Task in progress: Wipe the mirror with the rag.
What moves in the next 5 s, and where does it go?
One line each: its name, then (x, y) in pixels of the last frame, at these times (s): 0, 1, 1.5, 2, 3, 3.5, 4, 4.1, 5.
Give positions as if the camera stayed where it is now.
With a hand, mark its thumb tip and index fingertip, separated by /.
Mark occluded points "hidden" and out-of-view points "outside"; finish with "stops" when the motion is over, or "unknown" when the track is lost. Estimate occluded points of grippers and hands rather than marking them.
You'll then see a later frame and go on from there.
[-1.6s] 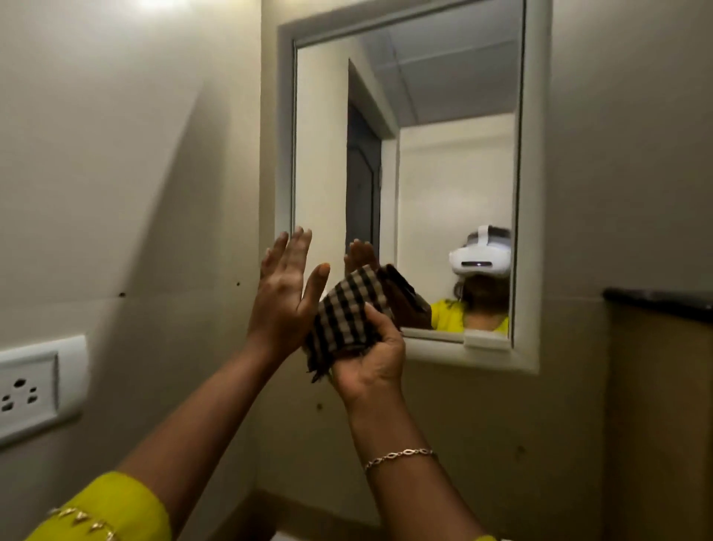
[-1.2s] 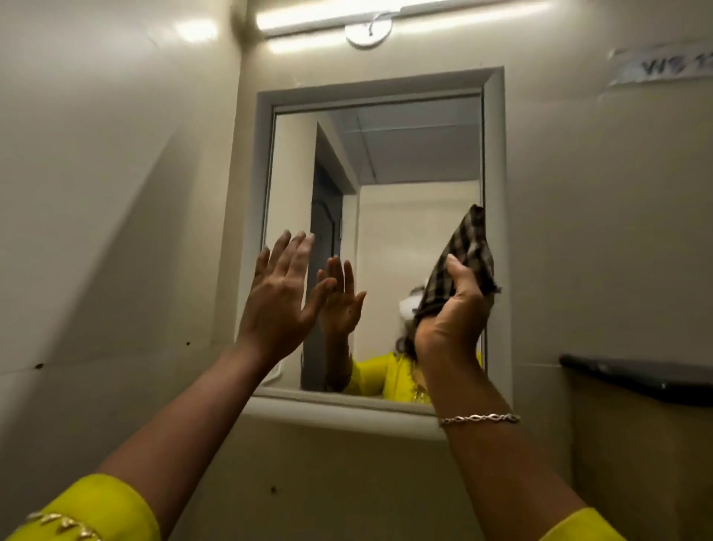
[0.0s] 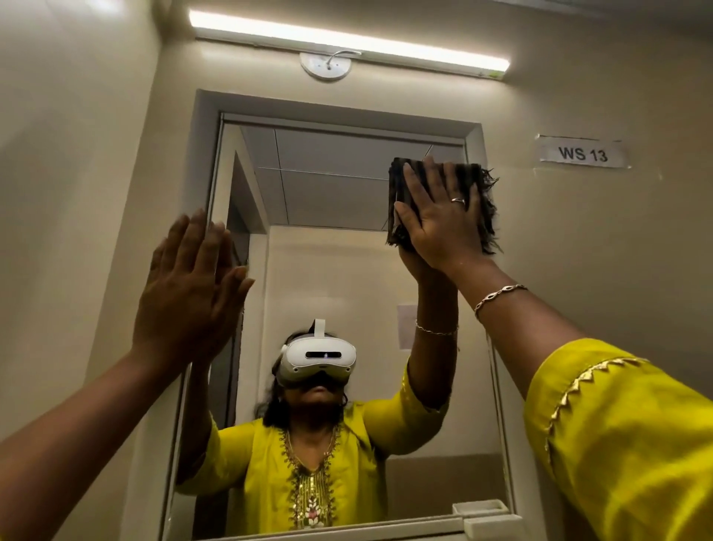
black and beige checkered rag: (443, 206) (452, 177) (438, 179) (326, 169) (380, 172) (448, 179) (363, 178) (327, 173) (293, 183)
left hand: (248, 266)/(216, 223) (201, 272)/(184, 305) (217, 293)/(173, 240) (226, 298)/(193, 245) (211, 292)/(170, 244) (208, 296)/(176, 247) (218, 298)/(186, 246) (215, 298)/(185, 246) (199, 294)/(175, 243)
right hand: (400, 204)/(408, 162) (409, 170)/(420, 131) (395, 162)/(414, 127) (275, 153)/(297, 112) (336, 168)/(343, 125) (406, 163)/(425, 128) (319, 155)/(342, 119) (280, 156)/(301, 117) (243, 180)/(250, 134)

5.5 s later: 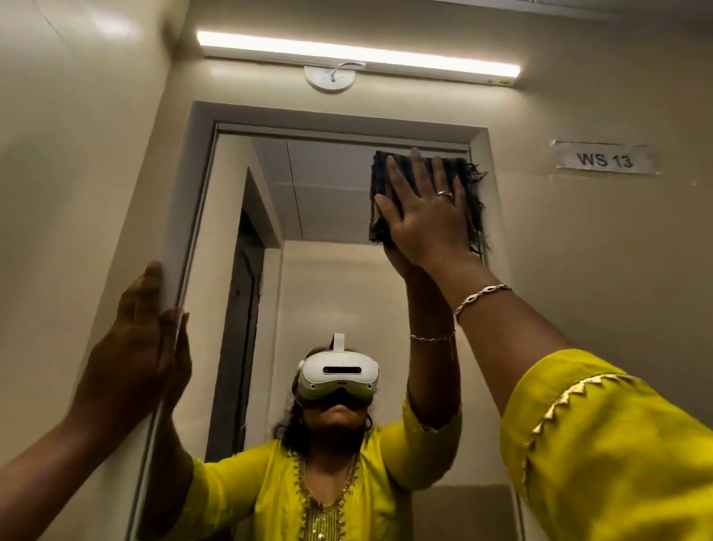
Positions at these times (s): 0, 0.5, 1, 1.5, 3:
black and beige checkered rag: (426, 202) (447, 225) (318, 222) (248, 220) (435, 251)
right hand: (382, 195)/(391, 153) (400, 208)/(427, 170) (261, 209)/(288, 164) (191, 218)/(209, 168) (384, 242)/(408, 197)

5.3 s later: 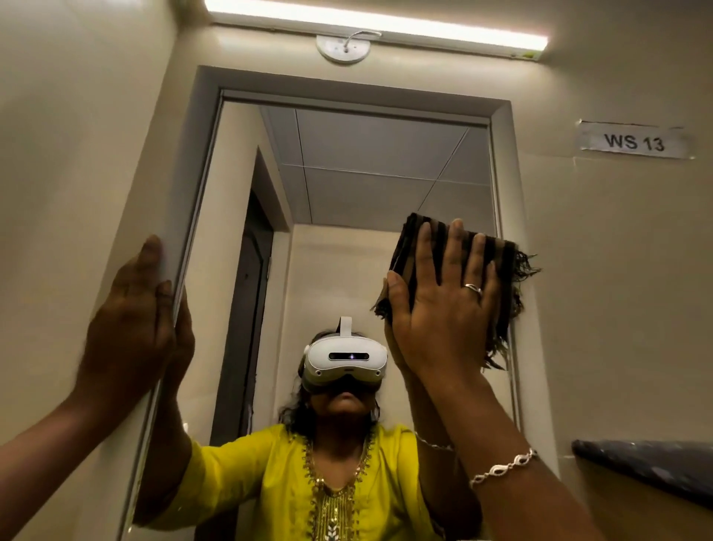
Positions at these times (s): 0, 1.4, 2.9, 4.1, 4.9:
black and beige checkered rag: (455, 284) (289, 282) (400, 329) (266, 320) (467, 360)
left hand: (173, 278)/(155, 231) (150, 285)/(134, 241) (194, 299)/(171, 241) (154, 310)/(135, 258) (157, 302)/(143, 281)
right hand: (396, 269)/(430, 225) (227, 295)/(248, 235) (344, 321)/(378, 269) (204, 335)/(223, 272) (413, 366)/(429, 305)

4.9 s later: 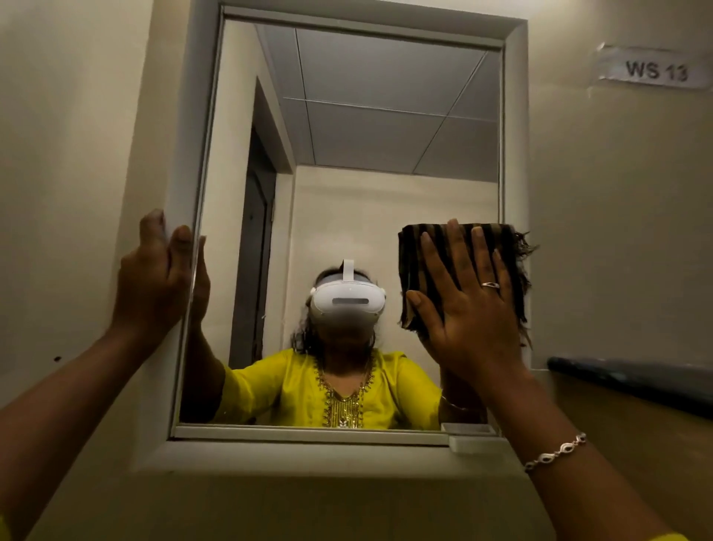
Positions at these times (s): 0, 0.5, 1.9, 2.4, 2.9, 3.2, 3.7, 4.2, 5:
black and beige checkered rag: (463, 281) (427, 298) (339, 309) (466, 331) (416, 351) (335, 338) (266, 330) (255, 368) (341, 383)
left hand: (184, 226)/(168, 209) (167, 225)/(179, 239) (153, 251)/(166, 300) (153, 261)/(168, 313) (164, 266)/(176, 316) (161, 265)/(174, 319) (150, 278)/(167, 328) (155, 284)/(178, 316) (247, 345)/(205, 278)
right hand: (415, 286)/(432, 234) (368, 291)/(405, 245) (290, 337)/(294, 277) (415, 341)/(431, 286) (351, 351)/(388, 297) (276, 355)/(293, 293) (222, 382)/(207, 322) (220, 424)/(182, 385) (330, 430)/(281, 406)

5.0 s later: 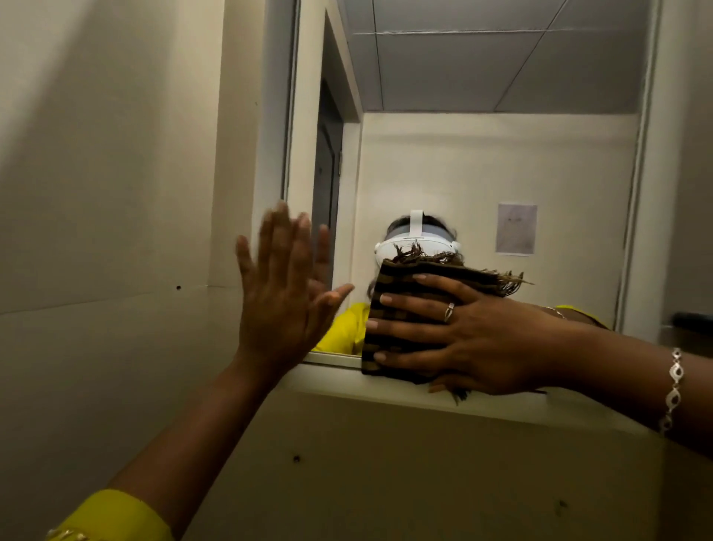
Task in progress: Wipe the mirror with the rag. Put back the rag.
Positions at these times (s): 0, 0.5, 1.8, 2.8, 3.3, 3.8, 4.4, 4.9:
black and beige checkered rag: (435, 323) (526, 326) (684, 349) outside outside outside outside outside
left hand: (340, 282)/(303, 215) (499, 405)/(484, 318) (484, 444)/(512, 379) (641, 402)/(615, 312) outside outside outside outside
right hand: (422, 366)/(375, 340) (512, 371)/(460, 351) (665, 387)/(613, 361) outside outside outside outside outside

